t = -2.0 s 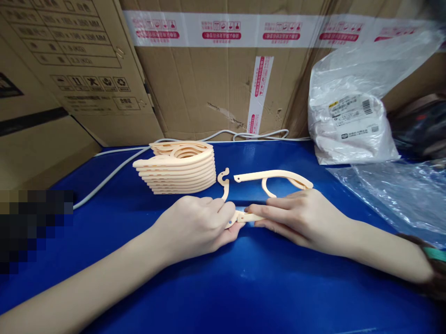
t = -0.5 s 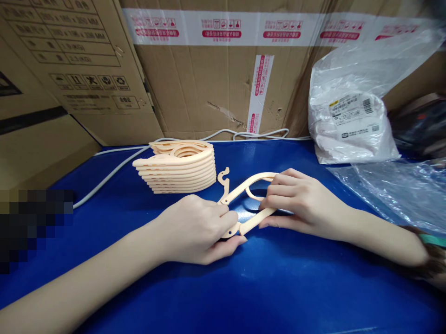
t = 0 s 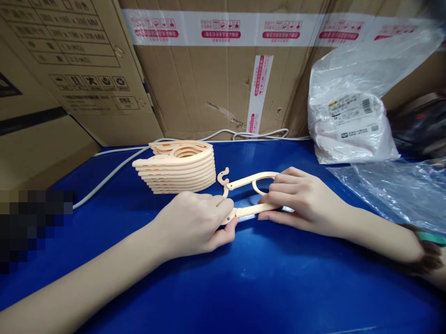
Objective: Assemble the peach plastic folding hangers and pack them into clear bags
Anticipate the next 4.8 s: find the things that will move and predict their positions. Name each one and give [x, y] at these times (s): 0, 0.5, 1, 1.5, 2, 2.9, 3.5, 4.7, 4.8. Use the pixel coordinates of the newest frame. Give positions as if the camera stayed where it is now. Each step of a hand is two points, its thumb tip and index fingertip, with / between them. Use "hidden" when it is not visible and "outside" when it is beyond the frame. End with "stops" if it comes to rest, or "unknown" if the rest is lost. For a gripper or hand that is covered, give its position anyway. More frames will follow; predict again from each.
peach folding hanger body: [259, 195] [260, 195] [262, 199] [267, 202] [270, 202] [271, 200] [262, 211] [235, 234] [235, 234]
peach hanger hook piece: [229, 217] [228, 218] [228, 227] [221, 183] [253, 209] [247, 214] [241, 199] [248, 214] [248, 214]
left hand: [231, 215]/[219, 224] [230, 216]/[218, 224] [225, 227]/[219, 234] [226, 227]/[236, 231] [231, 213]/[242, 219] [238, 222]/[242, 222] [232, 206]/[240, 204] [236, 216]/[234, 224] [236, 218]/[233, 224]
right hand: [262, 215]/[263, 210] [271, 191]/[268, 193] [268, 192]/[262, 192] [272, 187]/[264, 188] [272, 185]/[268, 186] [270, 187]/[266, 182] [263, 213]/[262, 209] [225, 171]/[219, 166] [227, 170]/[225, 170]

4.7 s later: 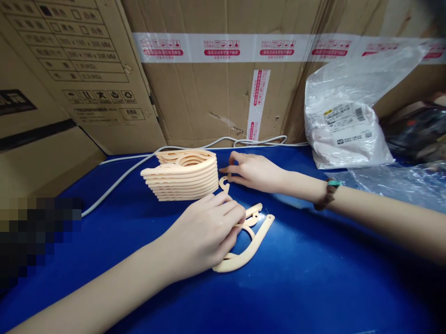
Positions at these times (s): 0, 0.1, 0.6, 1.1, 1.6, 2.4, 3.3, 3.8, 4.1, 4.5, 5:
peach folding hanger body: [240, 239] [240, 239] [235, 228] [230, 218] [240, 212] [235, 207] [234, 208] [235, 210] [236, 211] [237, 211] [235, 206]
peach hanger hook piece: [252, 220] [252, 220] [247, 213] [238, 202] hidden hidden hidden hidden hidden hidden hidden
peach hanger hook piece: [224, 186] [225, 186] [266, 179] [297, 219] [279, 192] [272, 204] [269, 208] [270, 213] [274, 215] [277, 214] [275, 201]
left hand: [241, 222]/[239, 230] [241, 223]/[238, 230] [235, 214]/[232, 219] [224, 204]/[224, 206] [256, 230]/[253, 216] [247, 220]/[248, 219] [247, 222]/[251, 219] [248, 222]/[253, 218] [249, 223]/[255, 218] [249, 224]/[256, 219] [247, 216]/[254, 211]
right hand: [228, 178]/[222, 173] [230, 177]/[228, 177] [279, 167]/[284, 172] [270, 199]/[277, 209] [270, 202]/[258, 193] [266, 210]/[276, 222] [269, 215]/[261, 212] [269, 216]/[263, 213] [270, 218]/[261, 214] [268, 218]/[264, 217] [262, 211]/[281, 220]

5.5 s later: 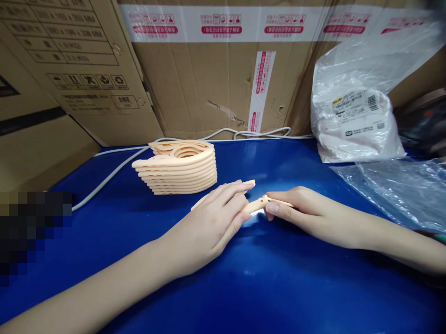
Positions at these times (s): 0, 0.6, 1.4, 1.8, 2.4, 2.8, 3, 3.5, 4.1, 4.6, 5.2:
peach hanger hook piece: [277, 201] [278, 201] [280, 201] [279, 203] [278, 206] [278, 206] [278, 207] [278, 212] [268, 200] [274, 205] [272, 206]
right hand: [265, 207]/[272, 225] [267, 208]/[260, 218] [267, 208]/[254, 213] [265, 210]/[273, 221] [265, 213]/[281, 223] [263, 212]/[281, 223] [262, 212]/[279, 225] [266, 214]/[279, 220] [263, 205]/[269, 220] [261, 209]/[280, 221] [263, 211]/[279, 221]

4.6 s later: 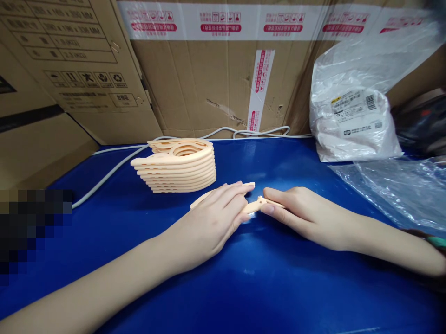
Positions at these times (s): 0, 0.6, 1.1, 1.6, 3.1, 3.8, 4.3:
peach folding hanger body: [233, 201] [234, 203] [235, 205] [234, 207] [232, 223] stops
peach hanger hook piece: [272, 203] [271, 205] [273, 208] [277, 211] [288, 226] [288, 208] [264, 207]
left hand: [246, 217]/[252, 207] [246, 216]/[254, 207] [247, 217]/[255, 203] [248, 221]/[256, 210] [238, 219]/[247, 196] [236, 211]/[245, 193] [238, 213]/[247, 194]
right hand: [259, 207]/[279, 219] [262, 209]/[277, 219] [265, 212]/[278, 215] [265, 214]/[281, 219] [273, 257]/[296, 234] [279, 217]/[277, 221] [287, 227]/[274, 241]

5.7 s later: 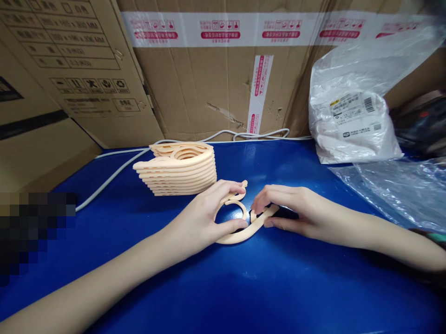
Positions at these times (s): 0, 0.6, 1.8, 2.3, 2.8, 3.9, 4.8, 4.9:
peach folding hanger body: [233, 218] [236, 219] [256, 223] [253, 197] [253, 198] [252, 201] [239, 177] [206, 148]
left hand: [247, 221]/[250, 196] [241, 212]/[254, 198] [251, 247]/[251, 194] [248, 226]/[243, 172] [249, 231]/[246, 171] [245, 227]/[247, 174] [231, 205]/[237, 141] [197, 172]/[204, 118]
right hand: [265, 222]/[258, 217] [266, 217]/[259, 215] [269, 198]/[267, 197] [270, 192]/[271, 203] [269, 190]/[272, 201] [268, 194]/[277, 203] [295, 151]/[270, 186] [273, 180]/[259, 187]

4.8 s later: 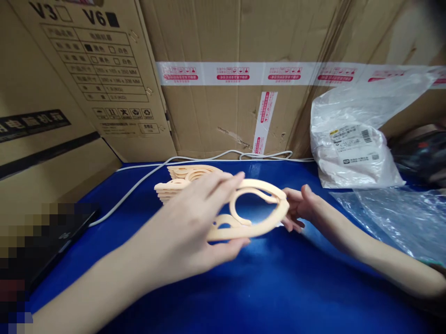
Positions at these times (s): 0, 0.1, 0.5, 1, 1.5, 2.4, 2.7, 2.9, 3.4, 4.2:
peach folding hanger body: [247, 210] [222, 185] [191, 167] [195, 173] [196, 172] [195, 173] stops
left hand: [240, 232]/[247, 180] [215, 205]/[222, 161] [179, 166]/[192, 149] [190, 185]/[197, 162] [191, 182]/[199, 161] [191, 185]/[200, 162] [191, 185]/[201, 162] [192, 182]/[198, 162] [203, 192]/[210, 145] [251, 237]/[252, 210]
right hand: [295, 188]/[273, 214] [276, 211]/[264, 213] [266, 243]/[253, 225] [265, 241]/[253, 224] [265, 241]/[253, 224] [266, 240]/[251, 224] [265, 241]/[252, 224] [266, 242]/[252, 225] [265, 241]/[252, 224] [271, 248]/[258, 212]

